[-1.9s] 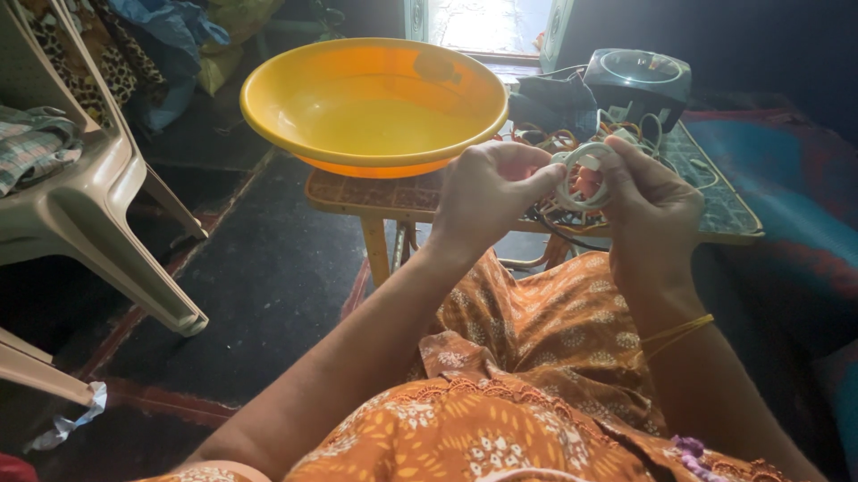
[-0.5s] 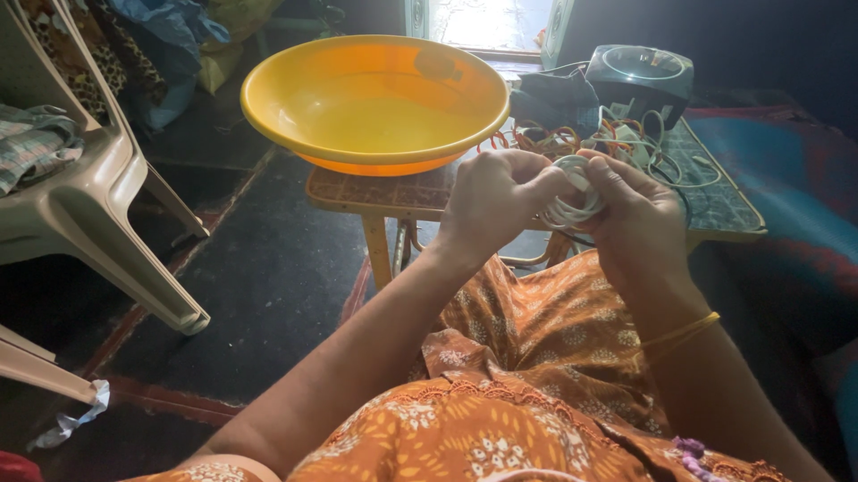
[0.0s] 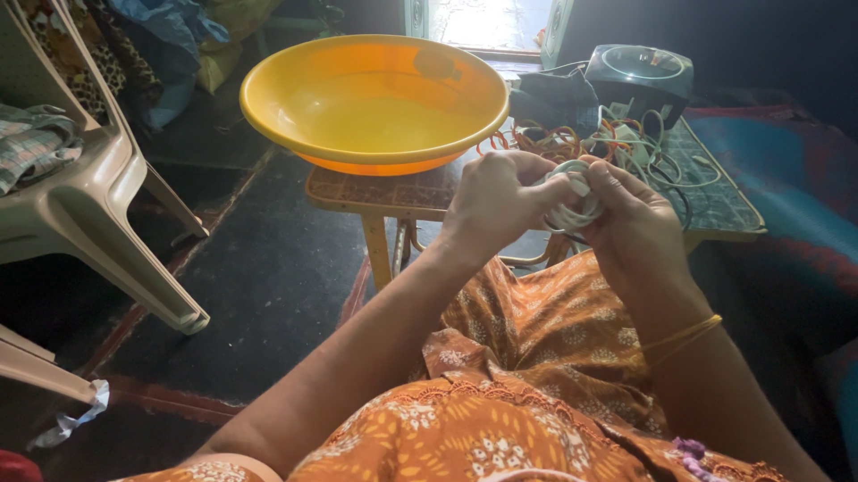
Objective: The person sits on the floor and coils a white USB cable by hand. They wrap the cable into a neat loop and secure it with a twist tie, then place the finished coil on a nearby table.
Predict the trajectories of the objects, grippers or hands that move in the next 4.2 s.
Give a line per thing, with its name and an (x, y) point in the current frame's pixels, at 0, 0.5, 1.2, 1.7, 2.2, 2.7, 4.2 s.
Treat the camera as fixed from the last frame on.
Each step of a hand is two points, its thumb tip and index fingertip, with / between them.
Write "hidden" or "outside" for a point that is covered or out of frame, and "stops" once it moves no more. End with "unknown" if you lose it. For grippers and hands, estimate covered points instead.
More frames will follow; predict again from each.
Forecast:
white USB cable: (572, 195) (569, 193) (577, 196) (590, 190) (581, 190) (577, 194) (562, 185)
left hand: (568, 181)/(556, 173) (554, 172)/(563, 187) (557, 158)/(569, 173) (574, 142)/(568, 152) (564, 141)/(555, 152) (567, 151)/(558, 160) (548, 157)/(566, 150)
right hand: (603, 166)/(582, 161) (599, 171)/(580, 160) (612, 166)/(596, 157) (626, 160)/(608, 151) (622, 157)/(600, 152) (614, 168)/(597, 157) (592, 182)/(579, 156)

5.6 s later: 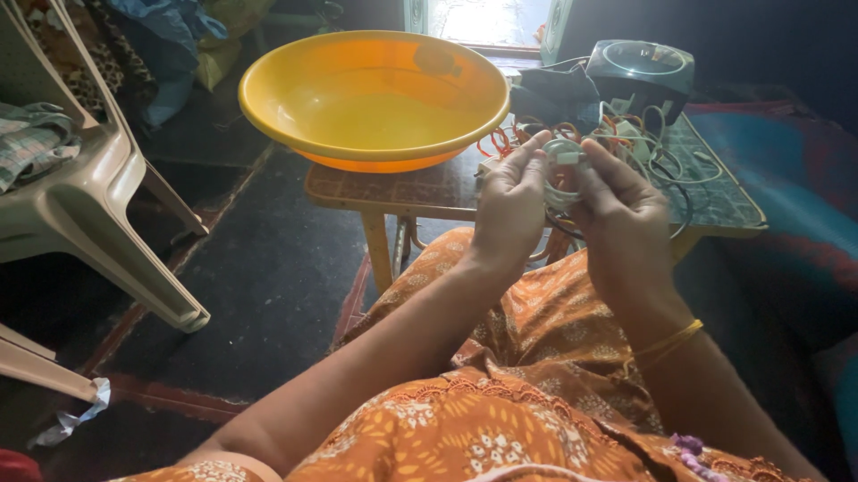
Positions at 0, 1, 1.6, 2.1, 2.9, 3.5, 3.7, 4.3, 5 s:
white USB cable: (562, 174) (578, 184) (548, 182) (559, 192) (557, 200) (544, 197) (548, 193) (556, 187) (576, 170)
left hand: (540, 154)/(552, 131) (551, 173)/(577, 183) (537, 163)/(548, 129) (551, 156)/(567, 165) (567, 200)/(563, 183) (559, 194)/(554, 181) (563, 193)/(559, 176) (561, 174)/(570, 173) (569, 191)/(564, 161)
right hand: (587, 168)/(582, 144) (610, 173)/(605, 154) (582, 185)/(575, 176) (583, 191)/(614, 166) (583, 193)/(599, 167) (575, 190)/(570, 169) (580, 188)/(576, 173) (573, 188)/(576, 162) (598, 172)/(601, 145)

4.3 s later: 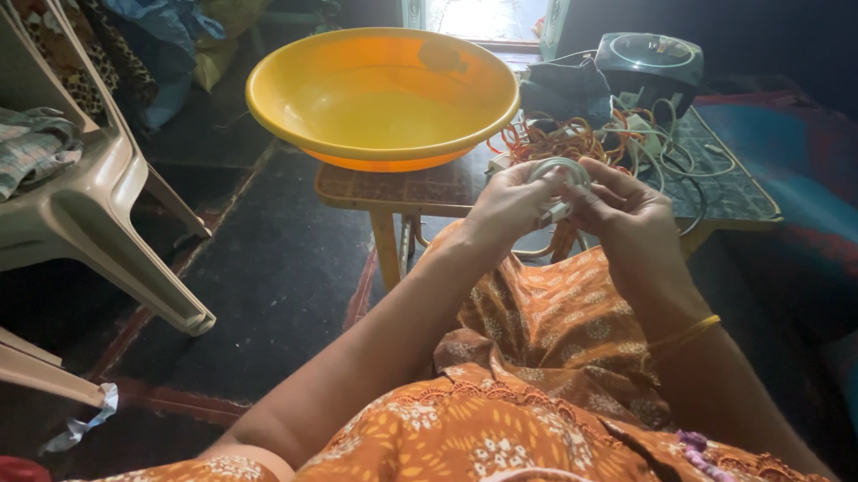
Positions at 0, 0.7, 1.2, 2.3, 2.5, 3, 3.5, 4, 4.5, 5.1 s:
white USB cable: (558, 187) (577, 170) (581, 170) (573, 174) (565, 180) (571, 178) (558, 166) (562, 171) (570, 178) (557, 184)
left hand: (562, 174)/(572, 173) (571, 192)/(565, 161) (558, 175)/(550, 158) (560, 179)/(567, 178) (557, 178)/(563, 184) (553, 150)/(571, 174) (518, 143)/(537, 167) (527, 153)/(550, 166) (536, 154)/(565, 183) (537, 147)/(558, 169)
right hand: (575, 188)/(578, 162) (600, 172)/(603, 144) (605, 178)/(605, 153) (590, 184)/(590, 155) (587, 186)/(583, 155) (594, 180)/(593, 152) (599, 180)/(601, 174) (592, 187)/(596, 176) (601, 177)/(605, 176) (590, 183)/(588, 168)

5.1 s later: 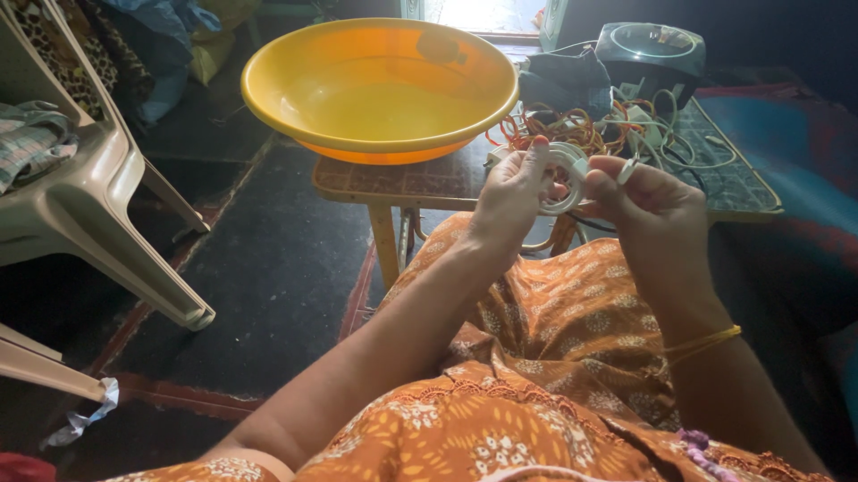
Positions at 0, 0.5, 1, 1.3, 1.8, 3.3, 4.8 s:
white USB cable: (560, 178) (571, 184) (557, 171) (558, 177) (587, 184) (576, 164) (574, 174)
left hand: (540, 141)/(562, 163) (554, 142)/(578, 176) (529, 127)/(557, 159) (538, 131)/(554, 169) (573, 145)/(586, 168) (554, 133)/(564, 153) (542, 143)/(565, 165)
right hand: (595, 177)/(593, 161) (600, 170)/(600, 155) (599, 166)/(595, 152) (584, 171)/(576, 152) (609, 164)/(596, 155) (589, 180)/(600, 168) (630, 165)/(606, 163)

